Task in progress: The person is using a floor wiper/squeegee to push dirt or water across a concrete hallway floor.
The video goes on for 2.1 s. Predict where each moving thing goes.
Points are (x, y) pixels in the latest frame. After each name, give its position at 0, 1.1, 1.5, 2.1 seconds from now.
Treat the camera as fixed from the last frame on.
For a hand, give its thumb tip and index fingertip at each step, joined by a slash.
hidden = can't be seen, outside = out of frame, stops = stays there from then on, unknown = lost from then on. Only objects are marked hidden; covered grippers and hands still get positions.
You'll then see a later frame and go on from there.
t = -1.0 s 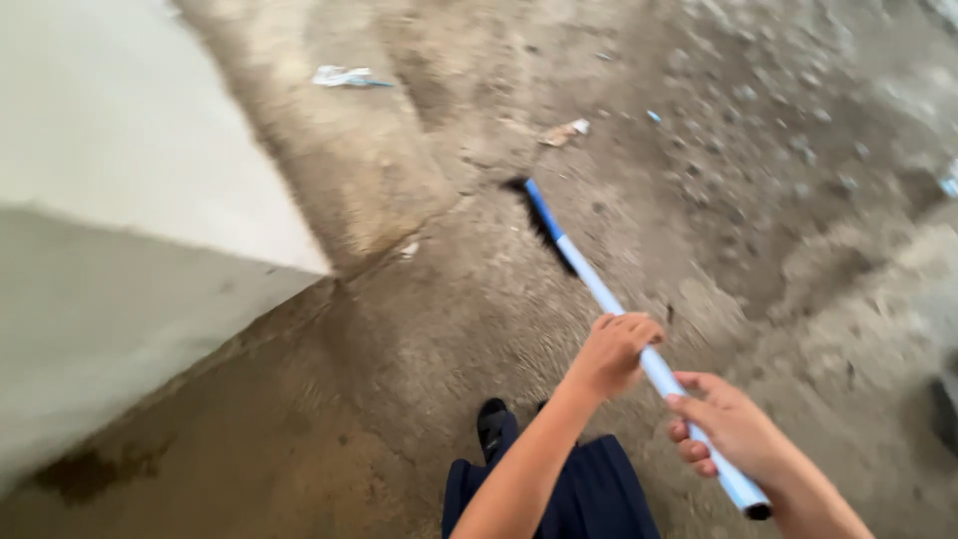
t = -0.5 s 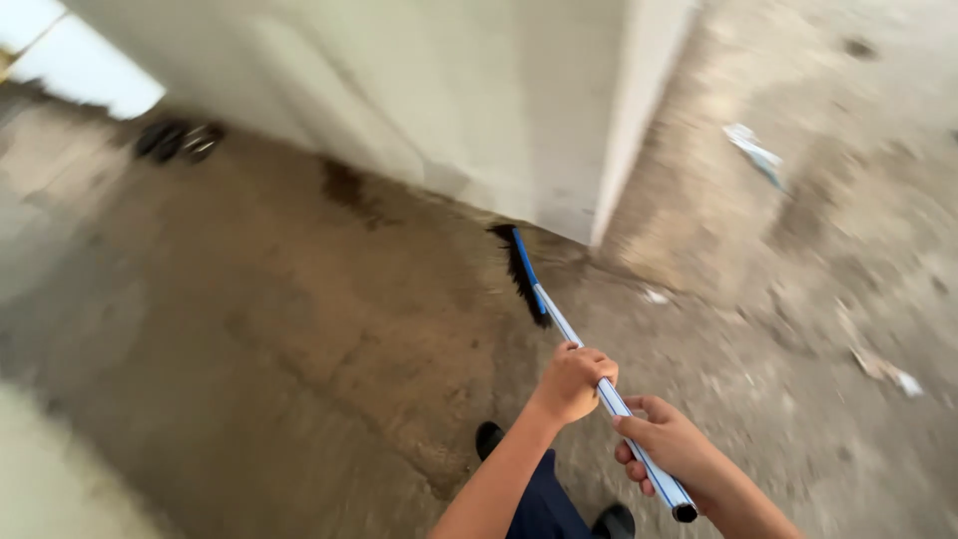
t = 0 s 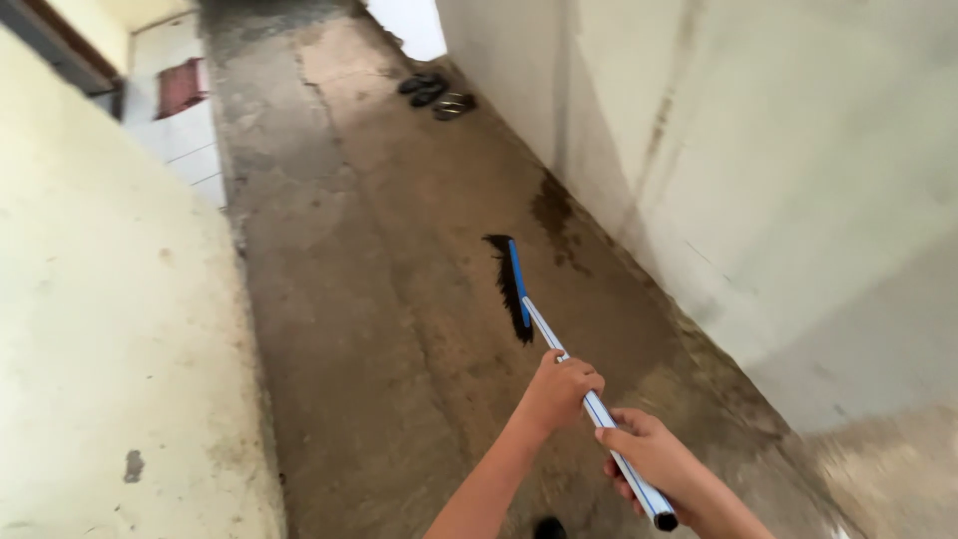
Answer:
blue broom with black bristles and striped handle: (561, 356) (416, 95) (389, 60) outside
left hand: (587, 396)/(590, 398) (442, 113)/(443, 119) (410, 72)/(410, 78) (374, 3)/outside
right hand: (602, 434)/(601, 424) (435, 103)/(448, 110) (410, 74)/(415, 76) (371, 0)/(378, 6)

